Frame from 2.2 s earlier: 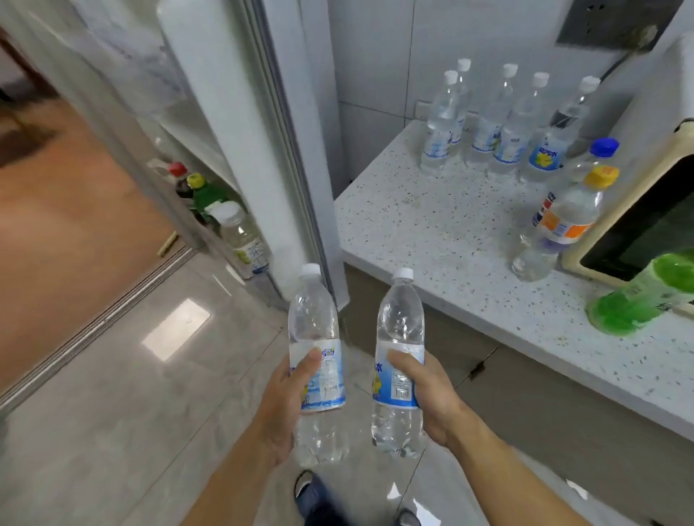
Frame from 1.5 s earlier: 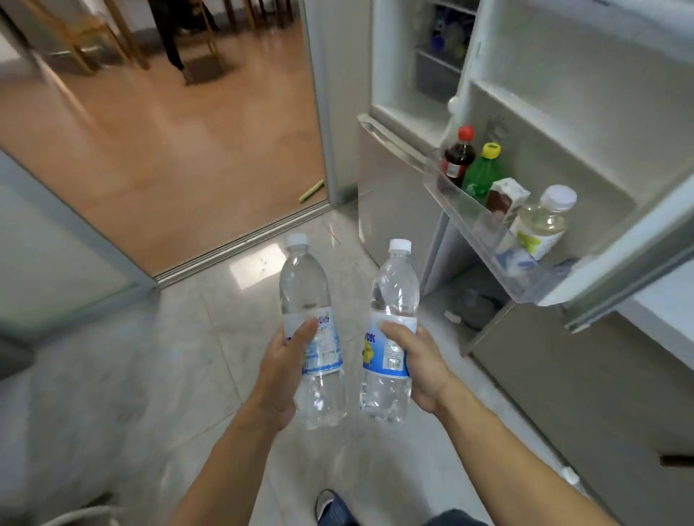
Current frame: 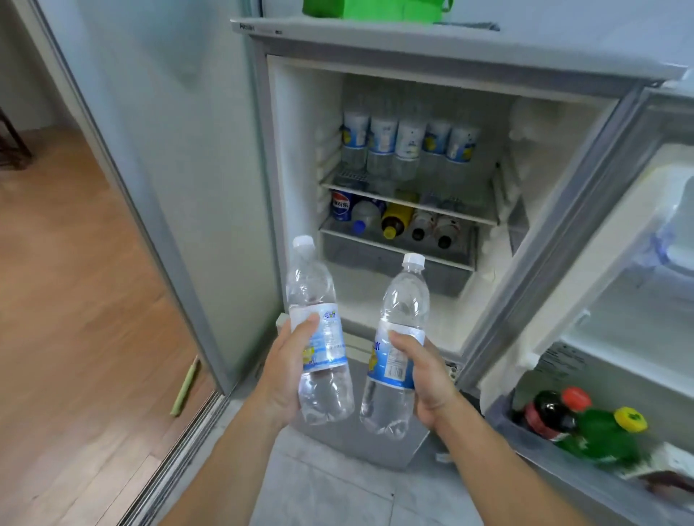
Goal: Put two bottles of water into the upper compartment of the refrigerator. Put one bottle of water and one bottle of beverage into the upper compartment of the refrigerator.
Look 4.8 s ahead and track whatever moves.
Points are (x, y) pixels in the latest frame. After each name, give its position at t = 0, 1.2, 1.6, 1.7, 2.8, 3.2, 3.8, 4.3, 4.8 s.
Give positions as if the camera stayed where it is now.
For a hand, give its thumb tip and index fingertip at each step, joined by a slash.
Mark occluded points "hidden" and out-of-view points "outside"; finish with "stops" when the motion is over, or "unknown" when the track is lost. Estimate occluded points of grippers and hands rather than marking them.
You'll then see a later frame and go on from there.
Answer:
clear water bottle with white cap: (318, 331) (420, 146) (438, 154) (437, 151) (350, 135) (350, 137) (347, 134) (351, 131) hidden
clear water bottle with white cap: (397, 347) (466, 147) (462, 154) (461, 154) (390, 143) (378, 141) (371, 134) (375, 135) hidden
left hand: (322, 322)/(328, 322) (435, 153)/(413, 124) (452, 151)/(438, 137) (452, 154)/(441, 142) (364, 148)/(333, 118) (355, 167)/(334, 141) (348, 174)/(343, 161) (396, 194)/(392, 179) (514, 430)/(524, 405)
right hand: (387, 340)/(380, 334) (453, 148)/(487, 137) (454, 147)/(491, 141) (452, 148)/(487, 139) (379, 162)/(397, 153) (366, 156)/(389, 144) (381, 164)/(384, 153) (453, 218)/(454, 214) outside

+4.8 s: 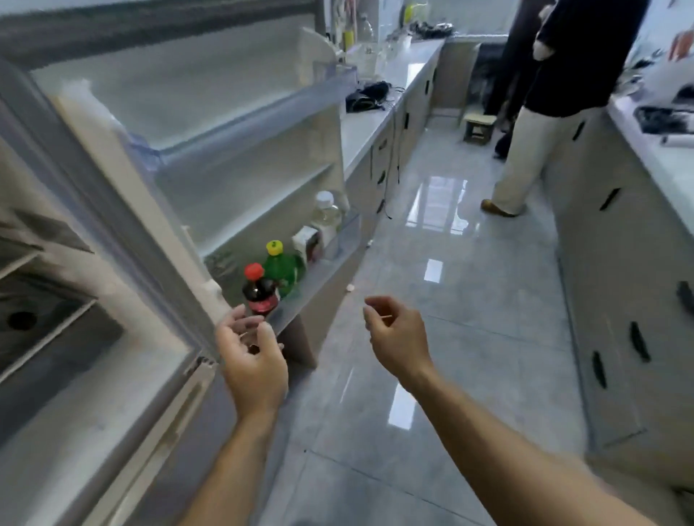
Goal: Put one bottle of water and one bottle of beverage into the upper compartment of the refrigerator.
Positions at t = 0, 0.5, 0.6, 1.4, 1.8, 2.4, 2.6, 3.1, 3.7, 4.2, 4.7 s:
left hand: (259, 323)/(243, 307) (349, 434)/(346, 421) (341, 459)/(333, 448) (399, 341)/(392, 338) (399, 317)/(391, 316) (389, 244)/(384, 245) (381, 229)/(375, 230) (369, 204)/(362, 207) (314, 173)/(309, 172) (307, 142)/(296, 141) (298, 160)/(292, 156)
right hand: (367, 308)/(362, 305) (520, 419)/(521, 417) (524, 443)/(525, 443) (576, 468)/(577, 477) (540, 307)/(541, 311) (483, 241)/(486, 245) (468, 232)/(472, 232) (404, 185)/(404, 186) (329, 152)/(324, 150) (317, 151)/(311, 145) (318, 135)/(321, 120)

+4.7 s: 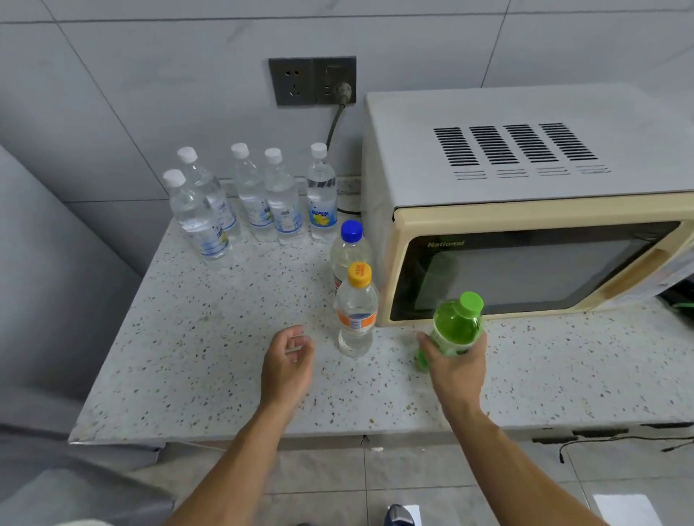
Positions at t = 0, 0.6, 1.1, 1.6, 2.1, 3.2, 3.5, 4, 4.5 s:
green beverage bottle: (452, 332) (293, 336) (283, 291) (284, 294) (290, 314) outside outside outside outside
clear water bottle with white cap: (198, 219) (198, 219) (199, 219) (197, 236) (202, 335) outside outside outside outside
left hand: (309, 339)/(304, 326) (207, 326)/(196, 316) (221, 233)/(177, 231) (222, 234)/(189, 232) (220, 331)/(191, 326) outside outside unknown
right hand: (415, 335)/(456, 319) (256, 359)/(285, 318) (255, 307)/(278, 275) (258, 311)/(278, 277) (264, 334)/(288, 300) outside outside outside outside

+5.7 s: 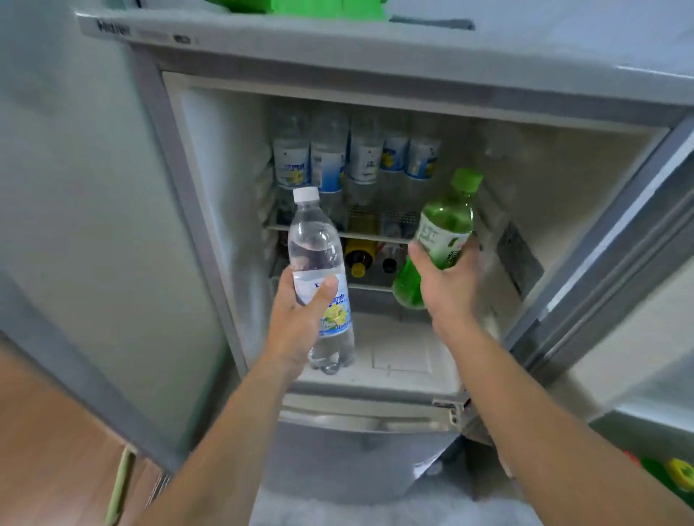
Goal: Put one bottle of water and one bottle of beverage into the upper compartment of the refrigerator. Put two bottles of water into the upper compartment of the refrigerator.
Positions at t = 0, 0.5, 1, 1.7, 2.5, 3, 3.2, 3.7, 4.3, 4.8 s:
green beverage bottle: (437, 239) (449, 178) (453, 164) (452, 167) (452, 167) (452, 167) (452, 167) (452, 167) hidden hidden
clear water bottle with white cap: (321, 282) (355, 205) (371, 198) (381, 182) (398, 167) (398, 164) (398, 163) (398, 163) hidden hidden
left hand: (334, 282)/(323, 269) (369, 202)/(351, 187) (383, 193)/(364, 177) (397, 175)/(381, 157) (326, 233)/(331, 220) (300, 288)/(298, 276) (301, 319)/(299, 308) (346, 368)/(346, 385) outside outside
right hand: (411, 242)/(444, 230) (429, 176)/(454, 169) (432, 167)/(460, 161) (419, 193)/(419, 183) (376, 183)/(405, 166) (389, 190)/(403, 181) (394, 205)/(397, 202) (455, 368)/(469, 407) outside outside

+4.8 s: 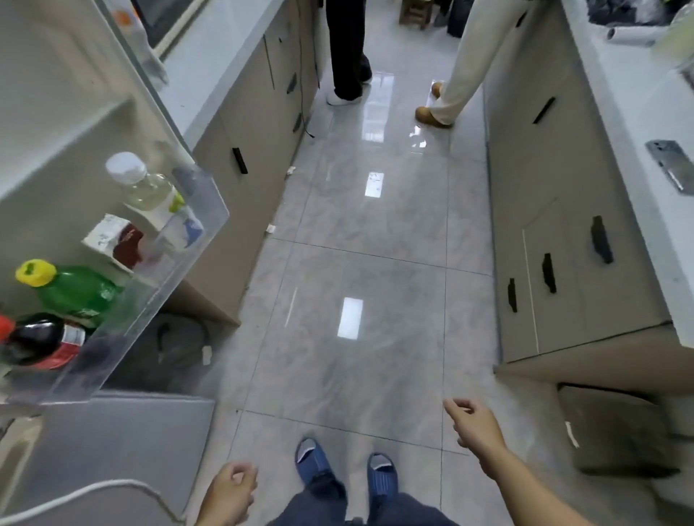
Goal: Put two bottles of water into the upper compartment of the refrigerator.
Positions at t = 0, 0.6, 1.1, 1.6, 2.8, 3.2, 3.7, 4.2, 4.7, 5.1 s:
clear water bottle with white cap: hidden hidden hidden hidden outside outside outside outside outside (54, 85)
clear water bottle with white cap: hidden hidden hidden hidden outside outside outside outside outside (49, 17)
left hand: (254, 466)/(253, 476) (284, 344)/(283, 350) (295, 292)/(294, 302) (294, 238)/(297, 246) (180, 74)/(181, 89) (32, 29)/(19, 28) outside outside outside (13, 38)/outside
right hand: (444, 402)/(449, 408) (461, 415)/(464, 424) (446, 246)/(449, 254) (408, 178)/(412, 183) (205, 71)/(202, 70) outside outside outside outside (15, 16)/(2, 15)

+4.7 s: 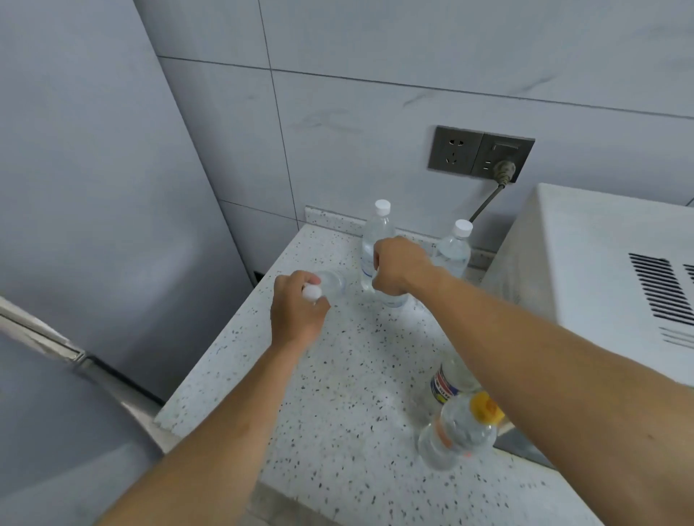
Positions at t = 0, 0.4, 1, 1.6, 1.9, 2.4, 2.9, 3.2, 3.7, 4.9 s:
clear water bottle with white cap: (322, 289) (296, 360) (286, 374) (276, 438) outside outside outside outside outside outside
clear water bottle with white cap: (391, 289) (348, 360) (342, 375) (356, 447) outside outside outside outside outside outside
left hand: (320, 299)/(320, 285) (290, 334)/(285, 317) (308, 404)/(279, 366) (277, 464)/(274, 433) outside outside outside outside outside outside
right hand: (384, 278)/(380, 267) (349, 322)/(347, 311) (317, 405)/(346, 365) (342, 473)/(351, 441) outside outside outside outside outside outside

